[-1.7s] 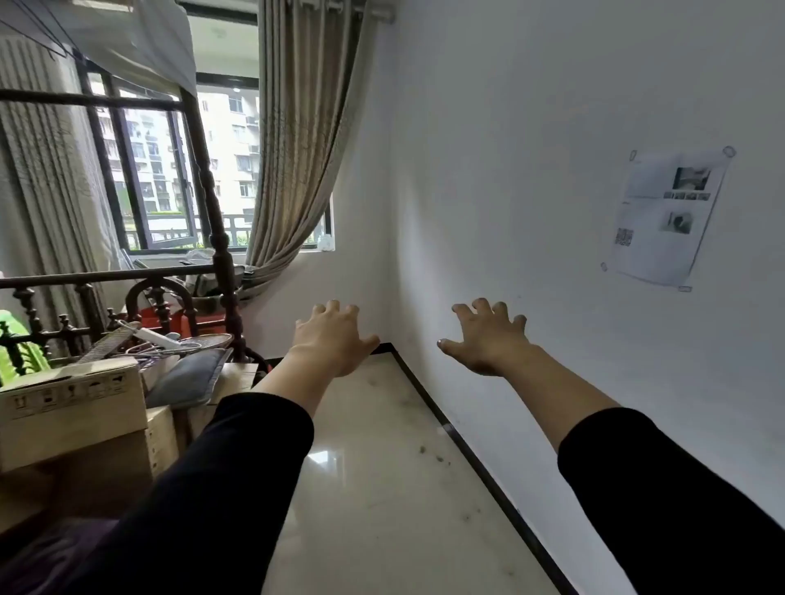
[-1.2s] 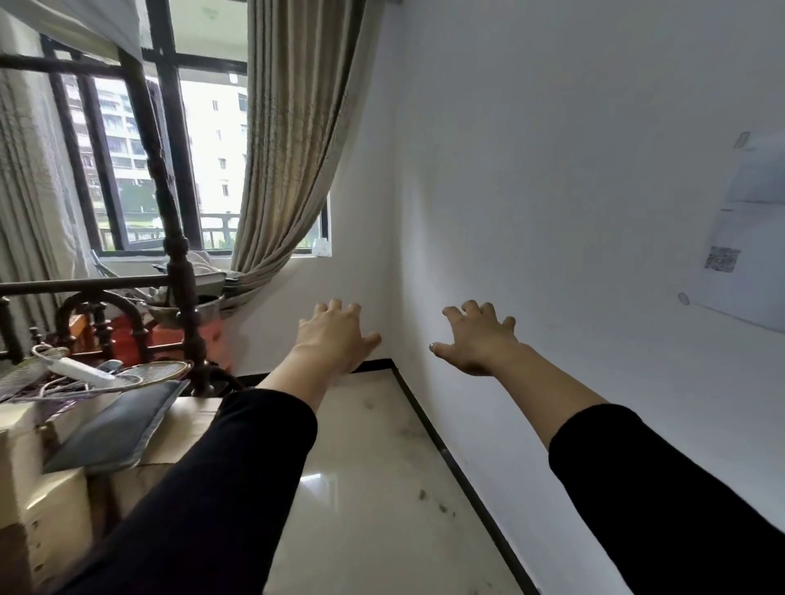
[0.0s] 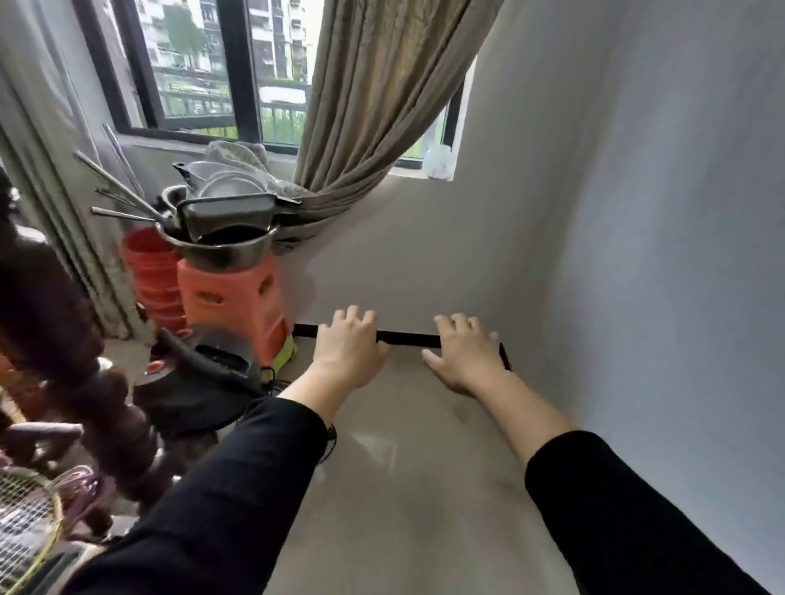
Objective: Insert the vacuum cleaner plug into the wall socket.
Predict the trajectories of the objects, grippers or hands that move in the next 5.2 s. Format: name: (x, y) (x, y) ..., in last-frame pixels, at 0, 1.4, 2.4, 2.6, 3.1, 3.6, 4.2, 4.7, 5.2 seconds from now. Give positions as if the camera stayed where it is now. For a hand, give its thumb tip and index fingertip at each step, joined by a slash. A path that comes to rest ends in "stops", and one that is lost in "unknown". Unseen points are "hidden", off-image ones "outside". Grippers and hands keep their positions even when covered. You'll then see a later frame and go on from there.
grey canister vacuum cleaner: (196, 386) (196, 386) (230, 373) (250, 378) (310, 387) (362, 399) (376, 412) stops
black power cord with plug: (280, 386) (280, 386) (280, 386) (280, 386) (280, 386) (280, 386) (436, 526) (444, 500) (502, 461)
black ribbed vacuum hose: (202, 362) (202, 362) (202, 362) (202, 362) (310, 351) (354, 374) (355, 402) stops
left hand: (382, 338)/(370, 320) (245, 368)/(235, 357) (254, 381)/(244, 367) (276, 389)/(266, 374) (339, 401)/(328, 391) (387, 423)/(376, 410) (414, 451)/(408, 429) (417, 461)/(415, 439) (441, 473)/(434, 447)
right hand: (424, 346)/(438, 320) (264, 349)/(258, 347) (264, 379)/(260, 381) (284, 386)/(280, 388) (348, 404)/(345, 406) (404, 426)/(396, 421) (430, 470)/(417, 456) (448, 465)/(448, 464) (509, 441)/(505, 434)

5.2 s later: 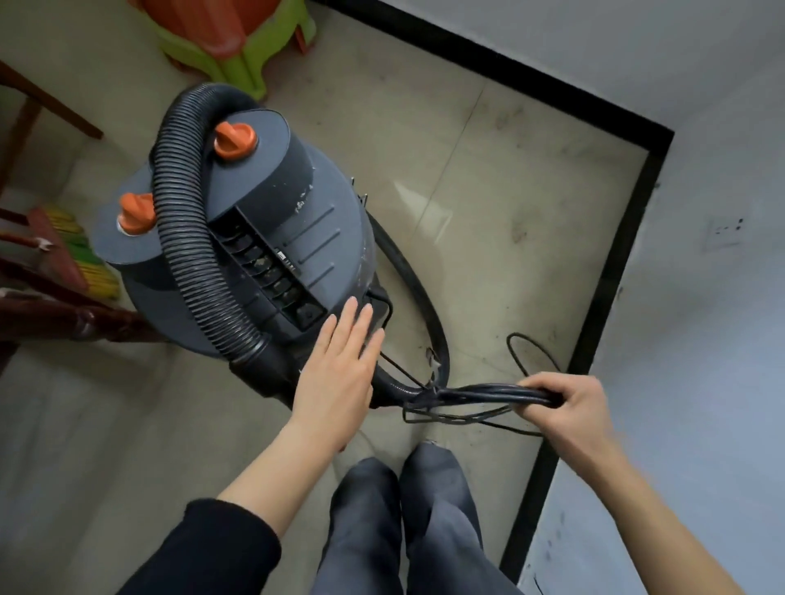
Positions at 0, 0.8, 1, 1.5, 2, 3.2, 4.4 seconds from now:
grey canister vacuum cleaner: (258, 239) (222, 213) (209, 211) (209, 212) (218, 210) (217, 104) (214, 141)
black power cord with plug: (491, 395) (505, 261) (466, 268) (419, 283) (422, 259) (502, 190) (372, 310)
left hand: (353, 383)/(367, 332) (256, 326)/(309, 273) (223, 326)/(286, 278) (180, 322)/(205, 234) (147, 254)/(165, 218) (273, 81)/(237, 42) (356, 304)/(368, 303)
right hand: (512, 404)/(506, 403) (512, 277)/(518, 272) (477, 272)/(478, 262) (404, 288)/(399, 280) (416, 247)/(414, 242) (532, 151)/(526, 187) (407, 262)/(399, 284)

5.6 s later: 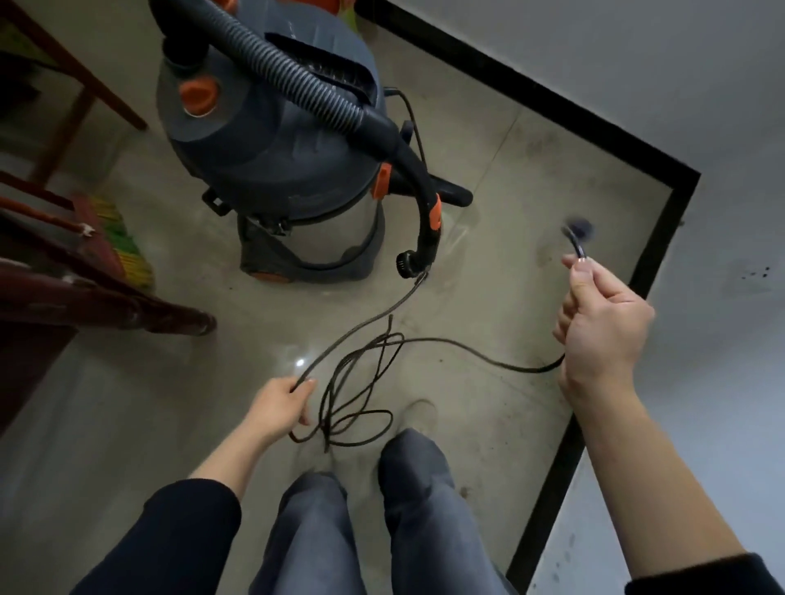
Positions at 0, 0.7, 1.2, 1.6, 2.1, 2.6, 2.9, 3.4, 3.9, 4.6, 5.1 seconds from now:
black power cord with plug: (380, 356) (233, 411) (221, 406) (228, 398) (127, 492) (149, 493) (102, 526) (14, 569) outside outside (141, 585)
left hand: (310, 377)/(304, 407) (237, 335)/(248, 311) (214, 403)/(237, 344) (133, 389)/(137, 414) outside outside (69, 549)/(22, 566) outside outside outside (364, 511)/(346, 464)
right hand: (585, 265)/(562, 257) (306, 399)/(303, 353) (267, 341)/(244, 393) (308, 321)/(293, 340) (317, 386)/(296, 374) (347, 394)/(333, 412) (92, 421)/(137, 437) (209, 205)/(174, 234) (136, 313)/(118, 396) (260, 358)/(223, 377) (467, 410)/(418, 384)

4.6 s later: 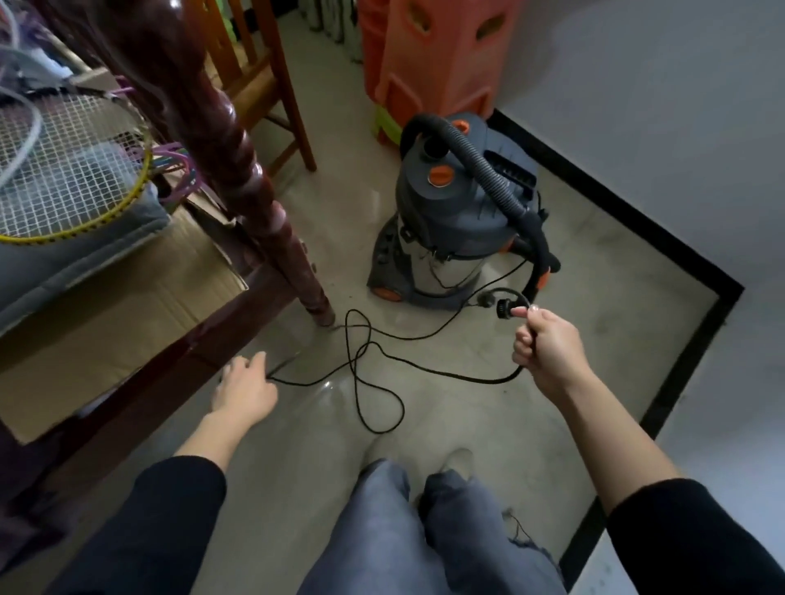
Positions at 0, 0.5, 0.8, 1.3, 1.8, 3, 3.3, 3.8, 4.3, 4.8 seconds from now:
black power cord with plug: (374, 356) (517, 370) (650, 393) (690, 398) (759, 329) (759, 352) (763, 351) (760, 355) (753, 349) (429, 381)
left hand: (268, 380)/(259, 351) (538, 414)/(523, 391) (593, 398)/(576, 396) (589, 373)/(584, 378) (732, 353)/(722, 339) (746, 345)/(759, 347) (748, 342)/(759, 344) (751, 346)/(753, 350) (723, 336)/(724, 335) (645, 256)/(646, 253)
right hand: (531, 309)/(511, 315) (656, 326)/(643, 312) outside/(771, 323) outside (781, 317)/(779, 320) (770, 358)/(770, 356) (778, 357)/(775, 356) (779, 361)/(778, 361) (782, 354)/(781, 356) (663, 275)/(668, 277)

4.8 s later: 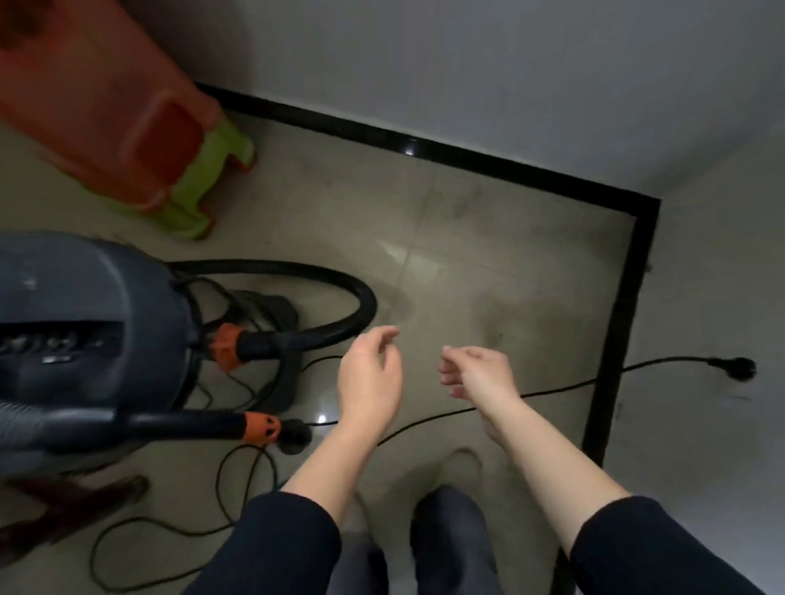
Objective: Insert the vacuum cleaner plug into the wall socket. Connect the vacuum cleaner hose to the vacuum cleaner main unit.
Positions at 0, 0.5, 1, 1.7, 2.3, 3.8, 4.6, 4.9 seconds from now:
grey canister vacuum cleaner: (98, 350) (98, 350) (76, 364) (45, 414) outside outside outside outside
black ribbed vacuum hose: (307, 272) (307, 272) (307, 272) (307, 272) (307, 272) outside outside outside
left hand: (387, 345)/(396, 328) outside outside outside outside outside outside outside
right hand: (444, 350)/(444, 362) (113, 388)/(126, 379) (7, 368)/(24, 307) outside outside outside outside (28, 268)/outside

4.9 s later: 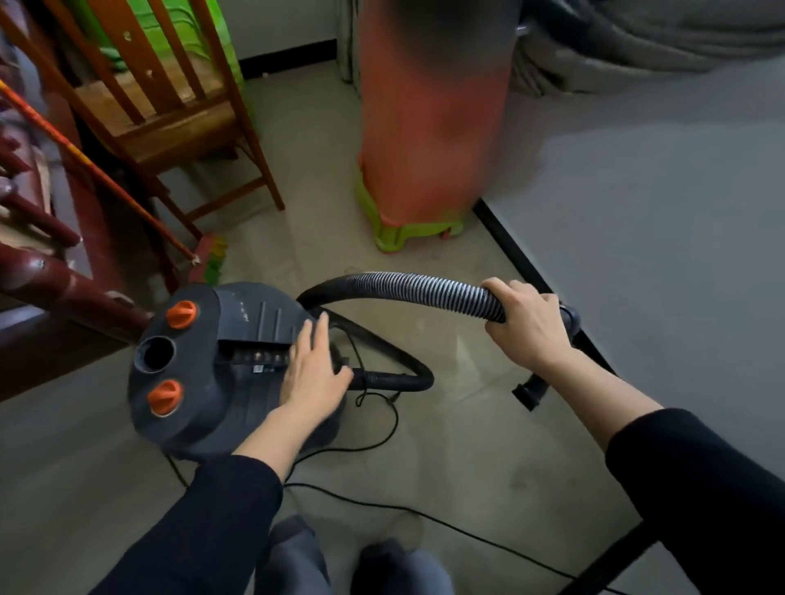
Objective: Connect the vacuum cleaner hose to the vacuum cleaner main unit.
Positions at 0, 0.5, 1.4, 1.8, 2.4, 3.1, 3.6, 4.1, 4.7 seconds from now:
black ribbed vacuum hose: (411, 290) (559, 274) (626, 344) (588, 324) (567, 367) (389, 259) (331, 353) (293, 367) (229, 388)
left hand: (346, 361)/(317, 308) (530, 280)/(522, 251) (598, 423)/(595, 376) (554, 352)/(585, 319) (474, 360)/(494, 312) (343, 342)/(338, 327) (266, 443)/(282, 425) (265, 408)/(302, 381) (234, 412)/(224, 394)
right hand: (492, 317)/(483, 288) (664, 328)/(658, 296) (669, 301)/(657, 315) (612, 361)/(613, 325) (537, 316)/(553, 312) (431, 148)/(446, 143) (360, 241)/(345, 270) (265, 279)/(277, 272) (191, 293)/(192, 272)

